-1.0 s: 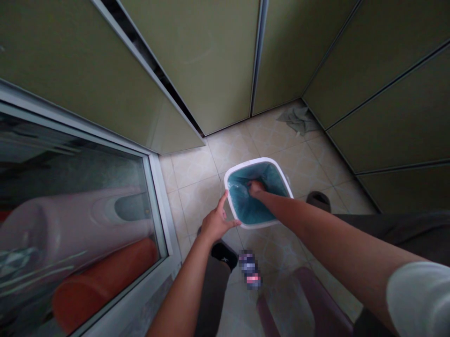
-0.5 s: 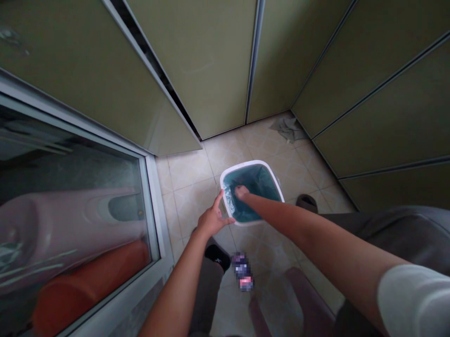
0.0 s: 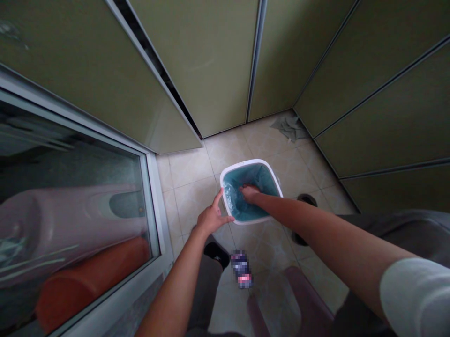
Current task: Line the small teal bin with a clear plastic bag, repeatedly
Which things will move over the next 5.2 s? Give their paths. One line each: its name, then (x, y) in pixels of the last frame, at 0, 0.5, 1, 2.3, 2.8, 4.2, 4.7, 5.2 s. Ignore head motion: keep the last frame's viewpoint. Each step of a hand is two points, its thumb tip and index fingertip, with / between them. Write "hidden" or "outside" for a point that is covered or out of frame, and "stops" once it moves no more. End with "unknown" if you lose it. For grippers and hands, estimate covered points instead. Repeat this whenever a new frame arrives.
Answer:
small teal bin with white hinged rim: (250, 192) (250, 192) (250, 190) hidden hidden (255, 204) stops
right hand: (243, 200)/(239, 192) (241, 196)/(239, 189) (252, 202)/(247, 198) unknown

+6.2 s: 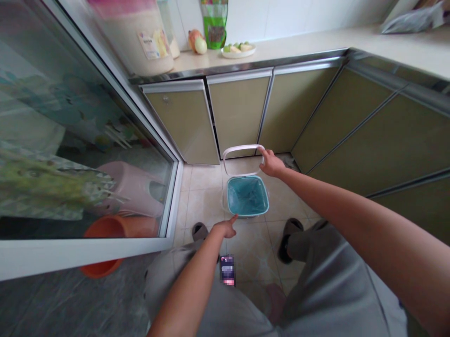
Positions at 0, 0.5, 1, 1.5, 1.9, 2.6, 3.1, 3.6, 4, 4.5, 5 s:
clear plastic bag: (246, 196) (246, 196) (246, 196) (247, 194) (249, 195) (269, 204) (298, 247) (294, 278) (275, 280) (260, 262) (253, 242)
left hand: (236, 235)/(236, 215) (233, 216)/(234, 209) unknown
right hand: (261, 164)/(259, 147) (263, 167)/(262, 149) (271, 196)/(270, 198) (268, 184)/(268, 189) (272, 188)/(274, 196) (334, 177)/(334, 189) outside/(419, 274) (444, 306)/(416, 313) (341, 249)/(345, 258) (302, 222)/(307, 226) (290, 210)/(293, 214)

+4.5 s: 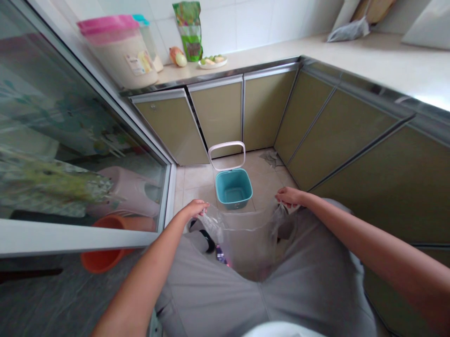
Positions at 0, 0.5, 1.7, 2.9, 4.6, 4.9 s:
clear plastic bag: (243, 236) (240, 223) (237, 212) stops
left hand: (211, 205)/(206, 209) (208, 202)/(205, 205) (209, 199)/(205, 189) (214, 189)/(214, 185) (192, 139)/(203, 154) (187, 133)/(198, 150)
right hand: (275, 199)/(279, 201) (267, 192)/(270, 195) (245, 150)/(245, 142) (250, 201)/(246, 199) (257, 127)/(256, 146) (255, 131)/(255, 148)

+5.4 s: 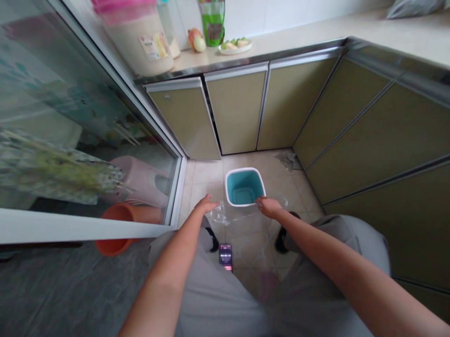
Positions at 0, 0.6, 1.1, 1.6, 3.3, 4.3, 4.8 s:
small teal bin with white hinged rim: (245, 188) (243, 187) (238, 186) (241, 183) (248, 201) stops
clear plastic bag: (246, 221) (246, 221) (246, 221) (246, 221) (248, 226) (259, 235) (271, 245)
left hand: (220, 201)/(213, 197) (217, 209)/(216, 200) (216, 206)/(217, 198) (216, 205)/(217, 196) (222, 203)/(217, 206) unknown
right hand: (258, 205)/(256, 203) (256, 203)/(254, 204) (254, 173)/(253, 173) (250, 147)/(248, 140) (281, 193)/(284, 197) unknown

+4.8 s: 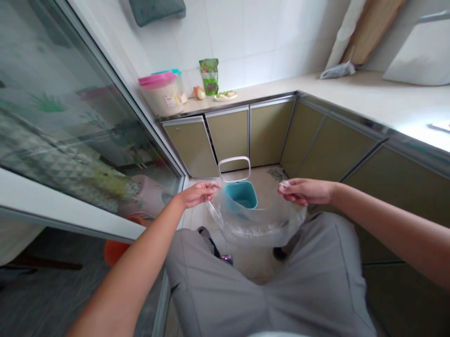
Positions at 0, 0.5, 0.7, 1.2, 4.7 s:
clear plastic bag: (255, 218) (240, 184) (236, 171) (241, 174) (239, 196)
left hand: (216, 191)/(220, 188) (203, 168)/(199, 143) (201, 167)/(193, 137) (208, 186)/(202, 158) (223, 189)/(222, 185)
right hand: (280, 191)/(283, 197) (274, 153)/(267, 141) (271, 151)/(266, 135) (273, 174)/(267, 158) (239, 191)/(238, 191)

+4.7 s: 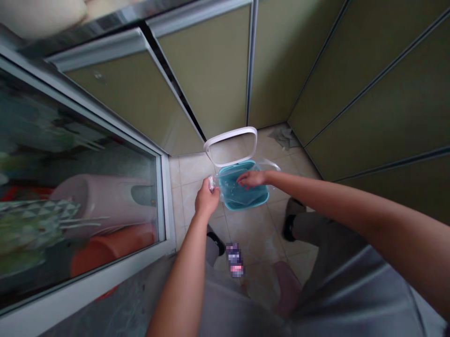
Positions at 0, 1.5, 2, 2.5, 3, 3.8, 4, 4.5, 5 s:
left hand: (217, 188)/(213, 179) (229, 194)/(230, 195) (222, 205)/(223, 205) (222, 208)/(224, 208) (222, 211)/(225, 211) (220, 210)/(223, 210) (221, 204)/(222, 205) (224, 193)/(224, 190) (217, 183)/(216, 178)
right hand: (240, 183)/(238, 183) (272, 192)/(266, 190) (275, 196)/(273, 196) (274, 198)/(272, 200) (276, 202)/(274, 202) (272, 196)/(272, 197) (270, 191)/(269, 191) (269, 182)/(268, 186) (264, 174)/(265, 169)

